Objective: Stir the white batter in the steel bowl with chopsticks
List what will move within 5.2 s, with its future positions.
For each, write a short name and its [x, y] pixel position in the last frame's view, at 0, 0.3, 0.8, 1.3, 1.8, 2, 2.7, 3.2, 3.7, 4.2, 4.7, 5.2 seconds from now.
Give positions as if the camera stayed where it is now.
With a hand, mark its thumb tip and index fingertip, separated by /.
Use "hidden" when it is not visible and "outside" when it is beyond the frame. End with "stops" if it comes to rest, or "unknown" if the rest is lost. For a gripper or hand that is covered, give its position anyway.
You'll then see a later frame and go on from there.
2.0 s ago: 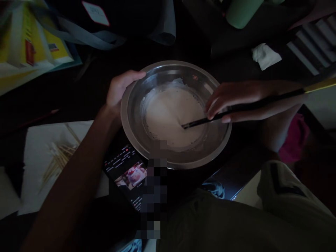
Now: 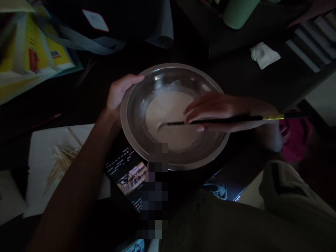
black chopsticks with gold bands: [236, 119] [263, 112] [260, 119] [249, 120] [234, 116] [262, 111] [247, 107] [251, 98] [251, 103] [258, 101] [259, 105] [261, 117]
left hand: [137, 79]/[153, 78] [136, 80]/[152, 79] [136, 79]/[150, 79] [136, 80]/[151, 80] [136, 78]/[152, 80] [137, 79]/[151, 81] [137, 79]/[153, 80] [140, 78]/[154, 76] [139, 79]/[152, 81] [140, 78]/[149, 84] [139, 79]/[147, 85] [138, 78]/[152, 78]
right hand: [203, 129]/[191, 125] [222, 127]/[207, 127] [222, 133]/[208, 134] [217, 136]/[201, 134] [204, 122]/[192, 116] [221, 124]/[208, 123] [205, 117]/[193, 114] [209, 109]/[197, 106] [212, 112]/[198, 105] [220, 113]/[204, 107] [223, 114]/[207, 111] [221, 132]/[206, 129]

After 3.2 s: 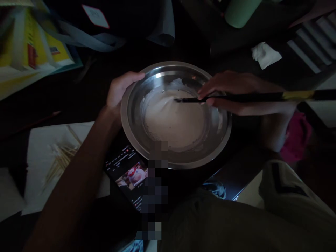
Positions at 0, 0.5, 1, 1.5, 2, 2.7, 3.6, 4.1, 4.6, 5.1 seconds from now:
black chopsticks with gold bands: [252, 97] [252, 102] [259, 100] [260, 105] [262, 116] [231, 124] [228, 119] [232, 115] [236, 111] [252, 108]
left hand: [140, 76]/[155, 74] [139, 76]/[152, 79] [140, 76]/[149, 82] [139, 77]/[147, 83] [138, 76]/[152, 76] [138, 77]/[150, 80] [136, 77]/[140, 82] [137, 78]/[143, 82] [137, 78]/[141, 83] [138, 77]/[145, 81]
right hand: [209, 108]/[198, 104] [212, 111]/[198, 104] [220, 113]/[204, 106] [224, 113]/[208, 110] [221, 131]/[206, 128] [200, 126]/[187, 121] [200, 122]/[184, 115] [204, 119]/[188, 112] [206, 116]/[190, 109] [215, 115]/[198, 109]

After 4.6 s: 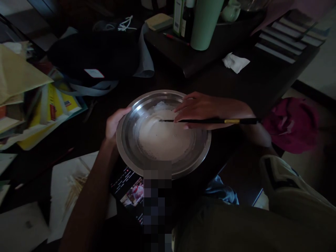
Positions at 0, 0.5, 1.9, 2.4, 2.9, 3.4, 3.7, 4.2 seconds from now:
black chopsticks with gold bands: [210, 121] [221, 117] [222, 116] [225, 115] [230, 110] [225, 102] [212, 105] [212, 99]
right hand: [187, 130]/[174, 125] [194, 128]/[181, 124] [196, 128]/[183, 125] [196, 131]/[184, 128] [196, 128]/[187, 129] [190, 129]/[189, 130] [181, 119]/[182, 121] [180, 119]/[181, 118]

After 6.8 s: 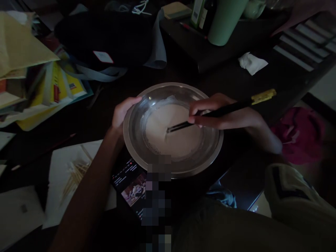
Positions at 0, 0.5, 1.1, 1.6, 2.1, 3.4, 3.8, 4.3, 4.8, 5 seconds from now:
black chopsticks with gold bands: [228, 109] [235, 103] [252, 95] [249, 102] [239, 108] [231, 111] [246, 104] [227, 119] [224, 118] [249, 97]
right hand: [194, 120]/[201, 122] [196, 115]/[200, 118] [201, 119]/[209, 122] [200, 123]/[206, 126] [197, 126]/[201, 129] [195, 134]/[195, 131] [200, 129]/[203, 129] [197, 133]/[195, 131] [195, 128]/[194, 127] [206, 118]/[209, 119]

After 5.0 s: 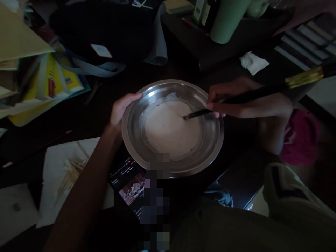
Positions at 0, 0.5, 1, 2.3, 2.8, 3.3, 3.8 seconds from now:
black chopsticks with gold bands: [252, 95] [257, 101] [248, 109] [245, 106] [238, 106] [232, 100] [232, 97]
right hand: [207, 116]/[210, 118] [207, 123]/[210, 124] [207, 132]/[205, 132] [206, 116]/[200, 114] [201, 116]/[197, 114] [198, 116]/[195, 115] [197, 114]/[196, 113]

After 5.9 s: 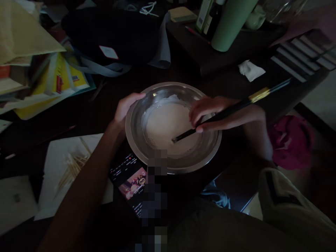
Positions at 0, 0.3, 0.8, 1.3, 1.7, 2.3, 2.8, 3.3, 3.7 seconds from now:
black chopsticks with gold bands: [231, 110] [240, 93] [248, 94] [240, 103] [244, 104] [226, 119] [223, 120] [223, 117] [225, 120]
right hand: [200, 132]/[197, 130] [200, 112]/[200, 113] [202, 117]/[203, 118] [199, 124]/[199, 123] [201, 124]/[201, 124] [197, 136]/[192, 132] [194, 132]/[188, 128] [192, 125]/[188, 124] [194, 133]/[189, 130]

